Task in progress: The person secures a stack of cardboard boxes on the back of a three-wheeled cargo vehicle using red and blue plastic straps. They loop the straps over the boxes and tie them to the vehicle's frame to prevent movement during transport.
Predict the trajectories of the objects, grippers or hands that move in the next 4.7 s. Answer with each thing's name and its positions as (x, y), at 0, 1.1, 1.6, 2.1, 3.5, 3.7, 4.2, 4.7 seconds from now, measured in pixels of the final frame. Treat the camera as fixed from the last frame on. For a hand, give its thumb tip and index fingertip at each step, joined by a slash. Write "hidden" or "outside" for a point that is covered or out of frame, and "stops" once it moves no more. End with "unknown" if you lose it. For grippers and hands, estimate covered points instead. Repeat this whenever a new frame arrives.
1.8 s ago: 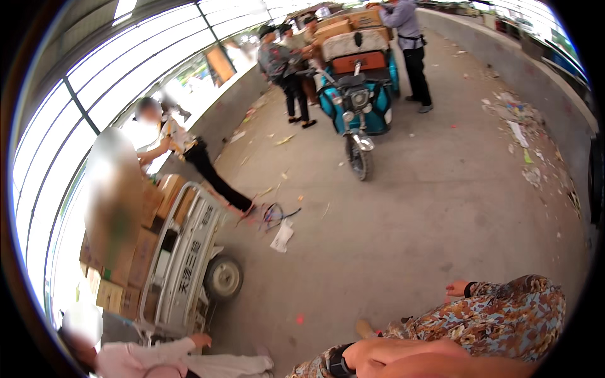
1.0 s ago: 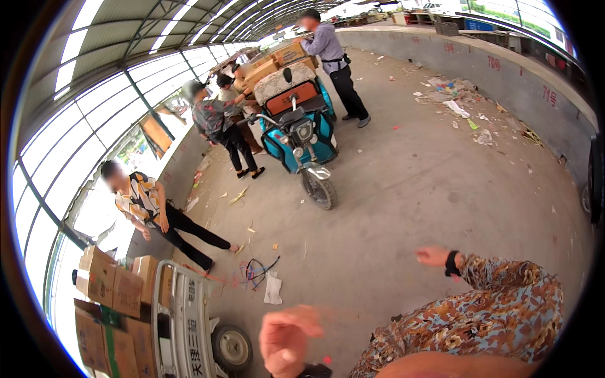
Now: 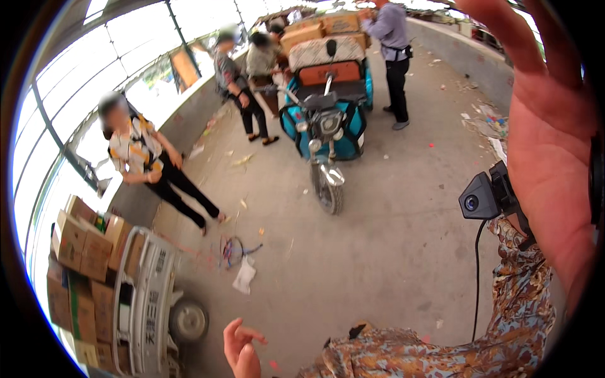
knotted red, blue and black strap: (232, 251) (232, 251) (232, 251) (232, 251) (147, 157) (150, 153) (161, 145) (171, 139)
left hand: (249, 346)/(239, 320) (135, 201)/(136, 202) (154, 180)/(153, 185) (144, 190)/(144, 195) (143, 162)/(145, 164) (143, 156)/(145, 156) (145, 162)/(146, 162) (147, 163)/(148, 163)
right hand: (457, 205)/(449, 122) (170, 105)/(177, 95) (191, 157)/(194, 156) (162, 171)/(164, 172) (149, 156)/(149, 157) (155, 153)/(155, 154) (173, 132)/(175, 132) (178, 139)/(180, 139)

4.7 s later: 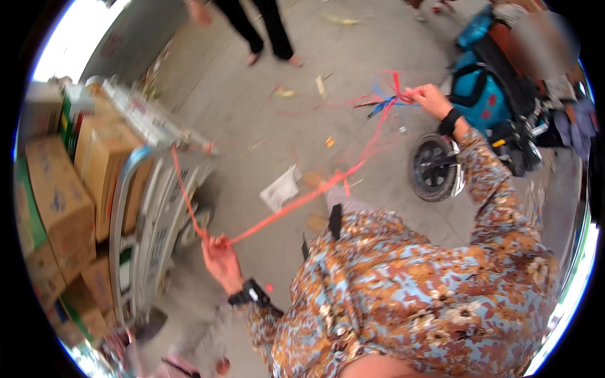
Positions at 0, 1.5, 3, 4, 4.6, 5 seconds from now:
knotted red, blue and black strap: (386, 106) (242, 219) (218, 280) (204, 236) (199, 262) (213, 252)
left hand: (199, 238)/(203, 225) (190, 261)/(174, 244) (189, 331)/(193, 328) (173, 299)/(181, 300) (174, 313)/(171, 313) (221, 261)/(204, 243)
right hand: (400, 97)/(406, 99) (295, 216)/(295, 215) (299, 189)/(304, 184) (302, 106)/(282, 92) (288, 126)/(289, 123) (224, 257)/(230, 251)

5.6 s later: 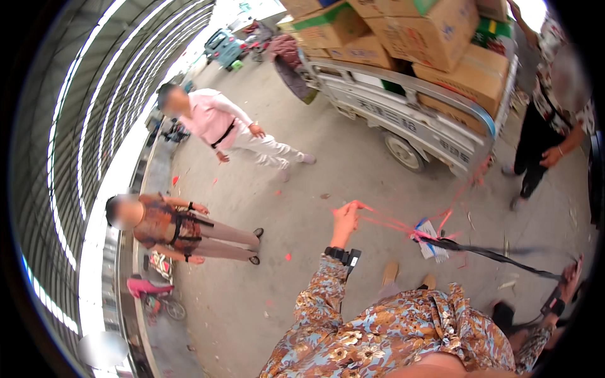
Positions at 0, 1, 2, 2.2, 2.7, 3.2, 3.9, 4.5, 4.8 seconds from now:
knotted red, blue and black strap: (435, 240) (391, 262) (481, 262) (500, 269) (480, 262) (481, 258) (489, 254) (507, 338) (481, 376)
left hand: (357, 204)/(364, 209) (275, 227)/(282, 230) (419, 225)/(417, 218) (436, 246)/(442, 223) (452, 254)/(449, 252) (416, 221)/(416, 216) (487, 251)/(486, 249) (516, 328)/(515, 324) (492, 372)/(494, 363)
right hand: (576, 260)/(577, 253) (544, 264)/(541, 265) (558, 302)/(551, 301) (528, 294)/(528, 289) (556, 276)/(553, 276) unknown

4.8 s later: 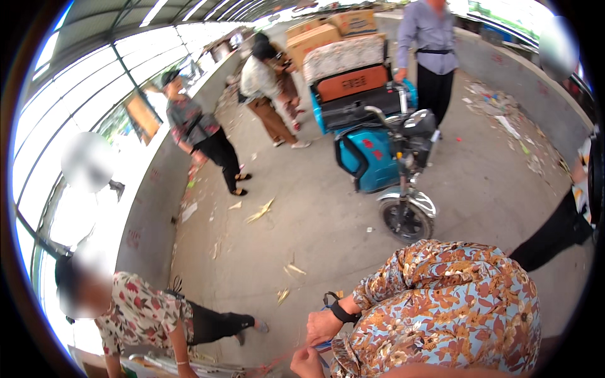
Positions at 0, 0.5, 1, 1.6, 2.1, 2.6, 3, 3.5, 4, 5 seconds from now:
knotted red, blue and black strap: (321, 347) (433, 372) (540, 204) (563, 176) (568, 155) hidden (590, 163) (586, 163) (587, 160) outside
left hand: (309, 349)/(308, 350) (405, 356)/(407, 356) (491, 305)/(489, 306) (498, 278)/(497, 279) (506, 261)/(505, 262) (510, 242)/(512, 246) (501, 250)/(501, 253) (493, 245)/(491, 251) (516, 218)/(516, 221) outside
right hand: (315, 346)/(316, 344) (438, 369)/(434, 366) (557, 195)/(553, 198) (564, 181)/(561, 182) (571, 157)/(569, 159) unknown

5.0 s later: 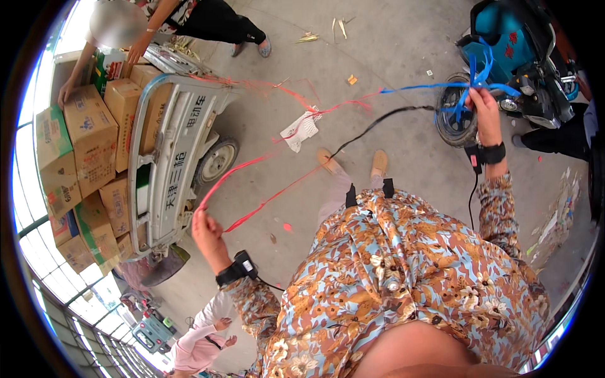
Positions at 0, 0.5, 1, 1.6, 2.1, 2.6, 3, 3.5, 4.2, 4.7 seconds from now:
knotted red, blue and black strap: (383, 102) (327, 132) (364, 152) (380, 121) (430, 71) (447, 132) (461, 135) (421, 109) (340, 87) (274, 63)
left hand: (206, 206)/(211, 201) (167, 256)/(166, 251) (183, 280)/(190, 267) (164, 258)/(170, 258) (170, 279)/(177, 279) (178, 277)/(185, 278) (163, 272)/(169, 273) (172, 200)/(175, 196) (270, 112)/(269, 104) (230, 50)/(234, 45)
right hand: (478, 91)/(474, 94) (508, 76)/(504, 77) (563, 109)/(561, 105) (511, 42)/(510, 38) (517, 26)/(514, 16) (514, 62)/(509, 53) (523, 52)/(518, 41) (492, 69)/(487, 59) (307, 59)/(312, 71) (260, 22)/(255, 27)

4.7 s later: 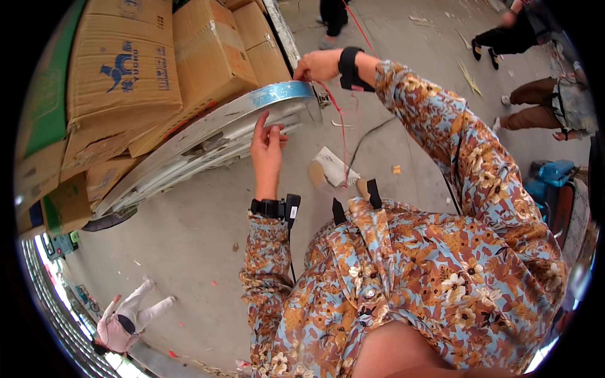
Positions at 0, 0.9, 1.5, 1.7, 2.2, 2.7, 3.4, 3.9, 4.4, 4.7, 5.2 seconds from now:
knotted red, blue and black strap: (352, 146) (308, 138) (357, 125) (375, 102) (349, 62) (429, 41) (561, 152) (560, 231) (424, 309) (368, 329) (483, 157)
left hand: (278, 130)/(274, 118) (249, 114)/(251, 109) (256, 243)/(262, 256) (237, 373)/(251, 373) outside outside outside outside (243, 371)/(239, 369) (240, 360)/(241, 357) (272, 304)/(257, 298)
right hand: (311, 80)/(296, 85) (254, 98)/(246, 106) (349, 111)/(346, 121) (354, 111)/(331, 132) (382, 83)/(365, 99) (397, 31)/(391, 34) (543, 64)/(541, 62) unknown

